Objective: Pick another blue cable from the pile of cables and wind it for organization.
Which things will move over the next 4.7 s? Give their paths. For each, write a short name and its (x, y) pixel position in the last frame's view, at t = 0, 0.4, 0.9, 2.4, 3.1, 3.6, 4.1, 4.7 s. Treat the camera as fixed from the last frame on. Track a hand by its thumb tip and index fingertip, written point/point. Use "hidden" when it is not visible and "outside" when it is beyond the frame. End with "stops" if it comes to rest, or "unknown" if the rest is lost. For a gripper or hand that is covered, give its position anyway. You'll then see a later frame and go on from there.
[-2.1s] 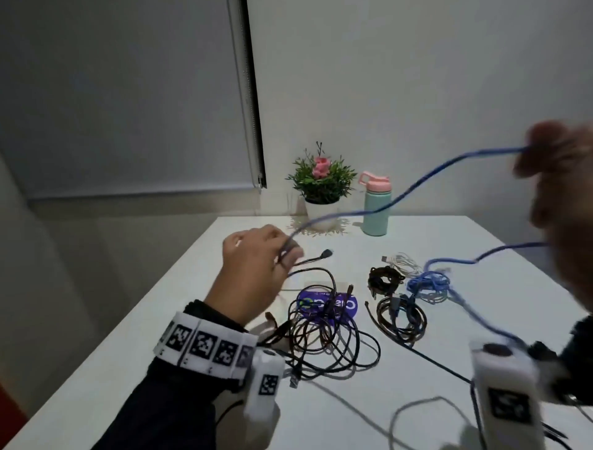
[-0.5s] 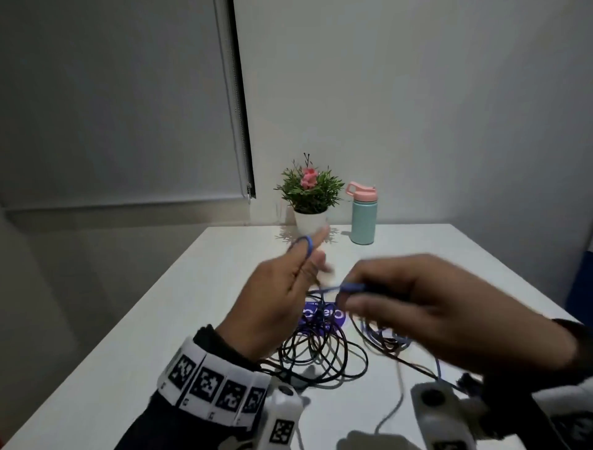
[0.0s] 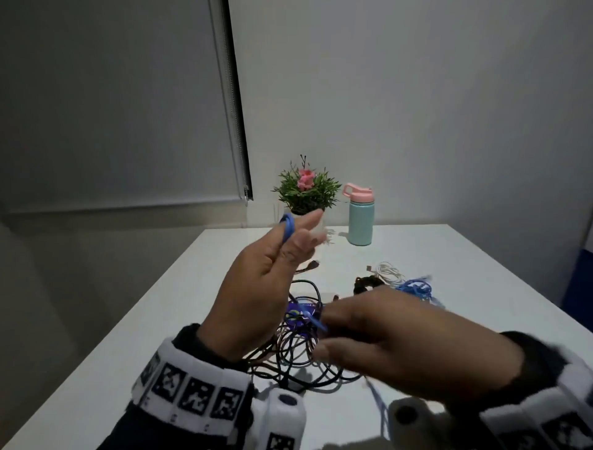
blue cable: (310, 317) (296, 269) (319, 285) (314, 257) (315, 279) (309, 280) (321, 282) (353, 312)
left hand: (305, 236)/(321, 219) (298, 224)/(335, 214) (328, 290)/(327, 326) (286, 221)/(326, 242) (317, 266)/(310, 297) (307, 239)/(303, 300) (306, 239)/(326, 279) (340, 256)/(337, 299)
right hand: (309, 345)/(334, 343) (313, 308)/(327, 320) (348, 276)/(332, 250) (342, 279)/(344, 282) (357, 254)/(352, 258) (321, 289)/(304, 244) (331, 271)/(323, 276) (359, 259)/(353, 258)

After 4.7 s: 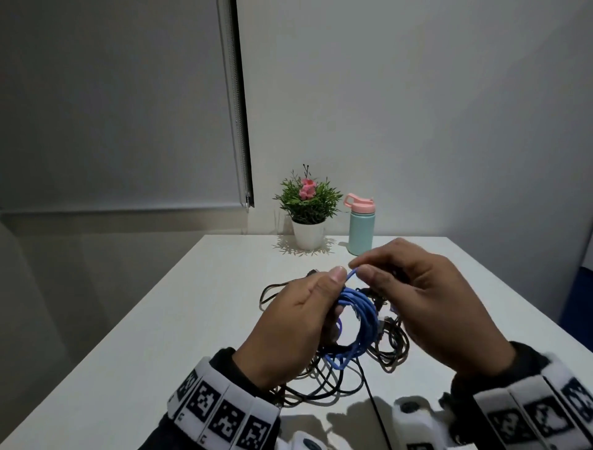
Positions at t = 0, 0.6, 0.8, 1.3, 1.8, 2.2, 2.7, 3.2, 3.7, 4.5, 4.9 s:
blue cable: (354, 325) (333, 313) (312, 307) (323, 296) (301, 285) (323, 298) (288, 278) (328, 272) (334, 293) (325, 294) (331, 306)
left hand: (342, 268)/(338, 311) (321, 254)/(324, 287) (297, 247)/(303, 283) (316, 248)/(318, 288) (297, 247)/(296, 279) (336, 297)/(333, 280) (280, 264)/(292, 270) (328, 279)/(338, 283) (317, 266)/(323, 284) (306, 266)/(312, 281) (325, 304)/(336, 285)
right hand: (361, 271)/(355, 270) (340, 300)/(335, 310) (340, 278)/(333, 269) (320, 304)/(330, 318) (345, 280)/(338, 294) (336, 290)/(333, 306) (403, 239)/(396, 241) (334, 294)/(330, 309) (341, 283)/(351, 307) (355, 283)/(343, 293) (340, 292)/(337, 310)

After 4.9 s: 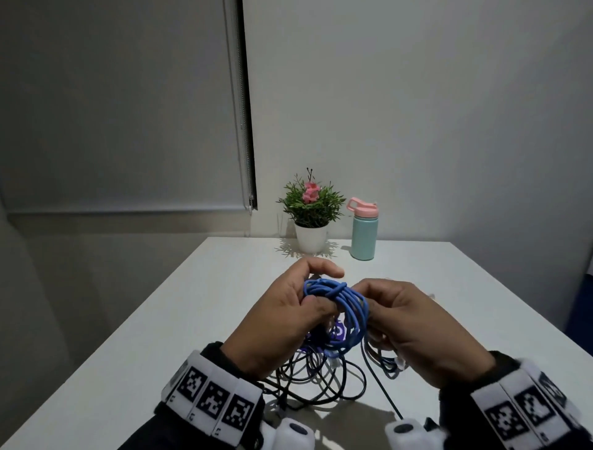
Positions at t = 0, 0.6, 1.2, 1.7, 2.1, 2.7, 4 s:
blue cable: (335, 312) (322, 282) (330, 295) (328, 304) (339, 311) (320, 284) (320, 293)
left hand: (330, 309)/(341, 291) (321, 285)/(328, 282) (321, 277)/(324, 289) (321, 280)/(324, 294) (342, 310)/(337, 297) (323, 279)/(331, 278) (313, 258)/(321, 274)
right hand: (345, 297)/(342, 316) (326, 307)/(321, 310) (344, 300)/(342, 312) (352, 290)/(344, 311) (357, 286)/(345, 297) (333, 298)/(323, 298) (347, 292)/(330, 290)

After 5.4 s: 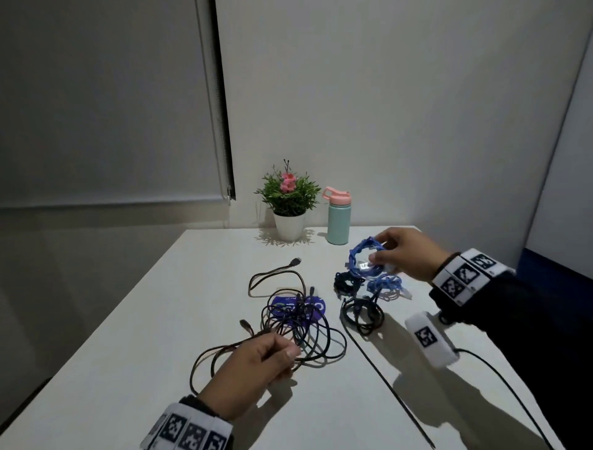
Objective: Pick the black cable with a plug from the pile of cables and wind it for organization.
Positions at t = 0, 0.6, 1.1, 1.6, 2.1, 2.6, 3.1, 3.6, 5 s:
blue cable: (367, 258) (356, 283) stops
thick black cable with plugs: (276, 283) (272, 287) (291, 224) (368, 196) (344, 274) (306, 326) (326, 350) (337, 298) (330, 256)
left hand: (294, 348)/(297, 358) (273, 337)/(282, 343) (260, 326)/(251, 302) (245, 238)/(257, 264) (263, 307)/(252, 323) (292, 215)/(323, 193) (341, 236)/(429, 319) (352, 252)/(388, 294) (307, 242)/(305, 278)
right hand: (369, 257)/(373, 248) (317, 342)/(311, 301) (327, 209)/(315, 198) (451, 71)/(443, 38) (434, 221)/(416, 182) (324, 405)/(335, 419) (333, 299)/(324, 299) (366, 221)/(370, 239) (315, 294)/(299, 251)

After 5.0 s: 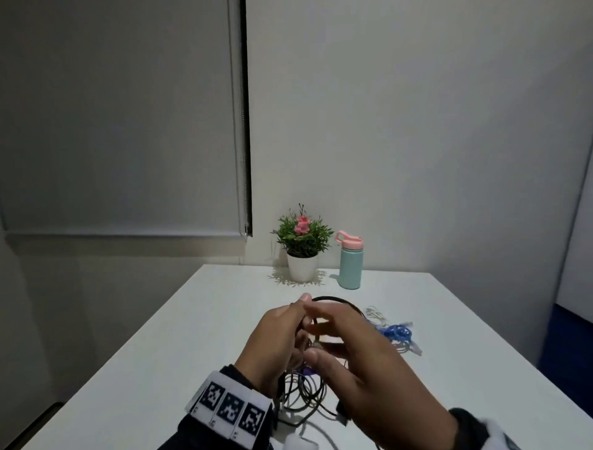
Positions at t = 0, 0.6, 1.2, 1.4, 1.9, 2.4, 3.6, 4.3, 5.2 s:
thick black cable with plugs: (329, 311) (321, 326) (311, 300) (309, 300) (331, 311) (335, 305) (327, 297) (323, 299) (315, 322)
left hand: (310, 293)/(306, 328) (314, 269)/(308, 332) (299, 273)/(303, 296) (294, 270)/(295, 296) (323, 277)/(318, 305) (323, 285)/(327, 308) (307, 272)/(315, 294) (305, 279)/(314, 298) (307, 277)/(314, 313)
right hand: (310, 350)/(297, 307) (323, 330)/(313, 302) (329, 307)/(326, 302) (338, 320)/(346, 337) (376, 266)/(363, 286) (310, 321)/(318, 314) (317, 311)/(305, 314) (326, 334)/(316, 317) (303, 335)/(301, 340)

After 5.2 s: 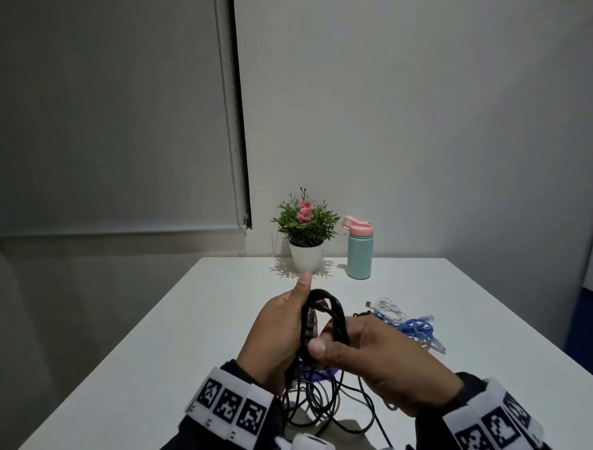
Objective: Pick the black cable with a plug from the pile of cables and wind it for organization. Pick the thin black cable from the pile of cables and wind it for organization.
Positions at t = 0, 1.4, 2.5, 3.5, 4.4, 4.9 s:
thick black cable with plugs: (322, 325) (362, 312) (348, 320) (358, 329) (400, 321) (373, 307)
left hand: (311, 269)/(321, 313) (333, 279)/(351, 284) (338, 294)/(349, 305) (361, 338)/(364, 322) (309, 388)/(319, 383) (267, 385)/(273, 379)
right hand: (308, 343)/(306, 349) (378, 278)/(360, 269) (364, 289)/(349, 271) (362, 325)/(348, 320) (403, 308)/(413, 307) (326, 344)/(361, 357)

